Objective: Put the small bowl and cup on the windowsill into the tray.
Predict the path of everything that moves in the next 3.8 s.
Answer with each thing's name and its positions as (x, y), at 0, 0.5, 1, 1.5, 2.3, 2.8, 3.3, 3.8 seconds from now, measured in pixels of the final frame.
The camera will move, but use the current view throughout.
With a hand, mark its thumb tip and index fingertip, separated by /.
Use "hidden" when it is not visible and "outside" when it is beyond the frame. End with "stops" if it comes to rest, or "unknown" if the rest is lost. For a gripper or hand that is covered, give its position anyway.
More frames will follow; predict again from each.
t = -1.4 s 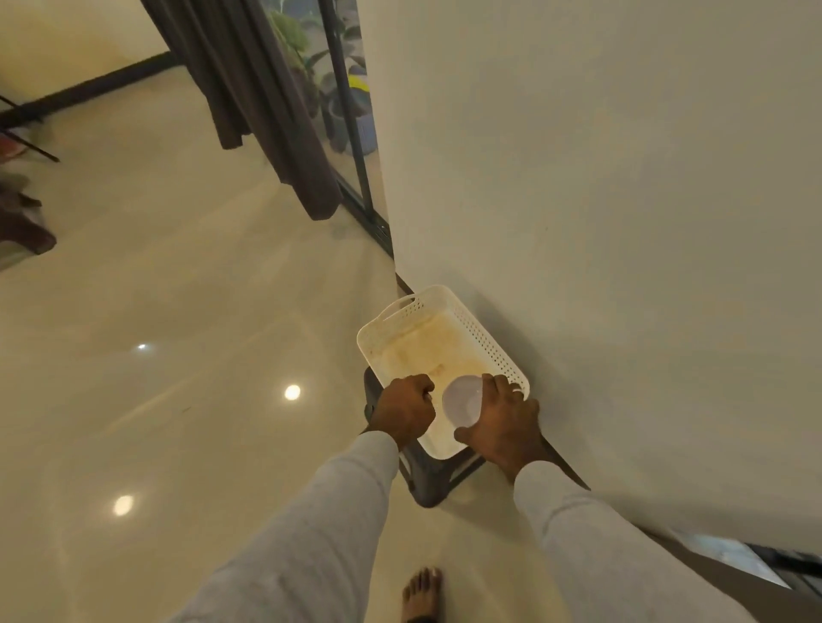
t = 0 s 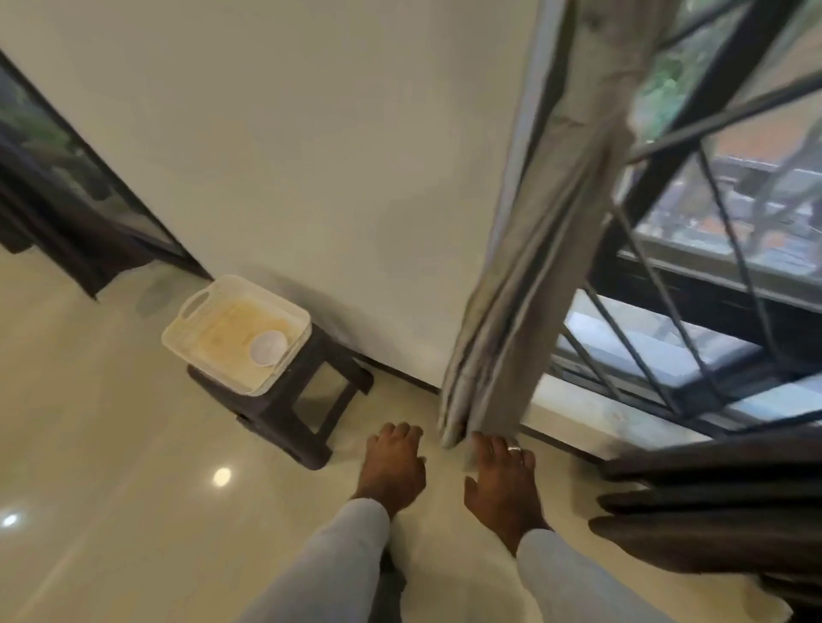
clear patterned glass cup: hidden hidden (512, 370) (524, 395) (332, 429) (141, 327) (177, 304) (213, 312)
clear patterned glass cup: hidden (630, 422) (627, 414) (611, 437) (414, 441) (200, 301) (218, 309) (233, 318)
left hand: (424, 454)/(422, 425) (567, 440)/(564, 416) (521, 385)/(511, 364) (526, 411)/(521, 415) (354, 453)/(318, 405) (153, 348)/(141, 313) (181, 316)/(173, 293) (211, 326)/(210, 303)
right hand: (465, 485)/(476, 439) (599, 457)/(618, 434) (608, 422)/(625, 416) (600, 446)/(605, 452) (398, 467)/(428, 416) (181, 323)/(222, 294) (211, 325)/(239, 304) (229, 338)/(252, 320)

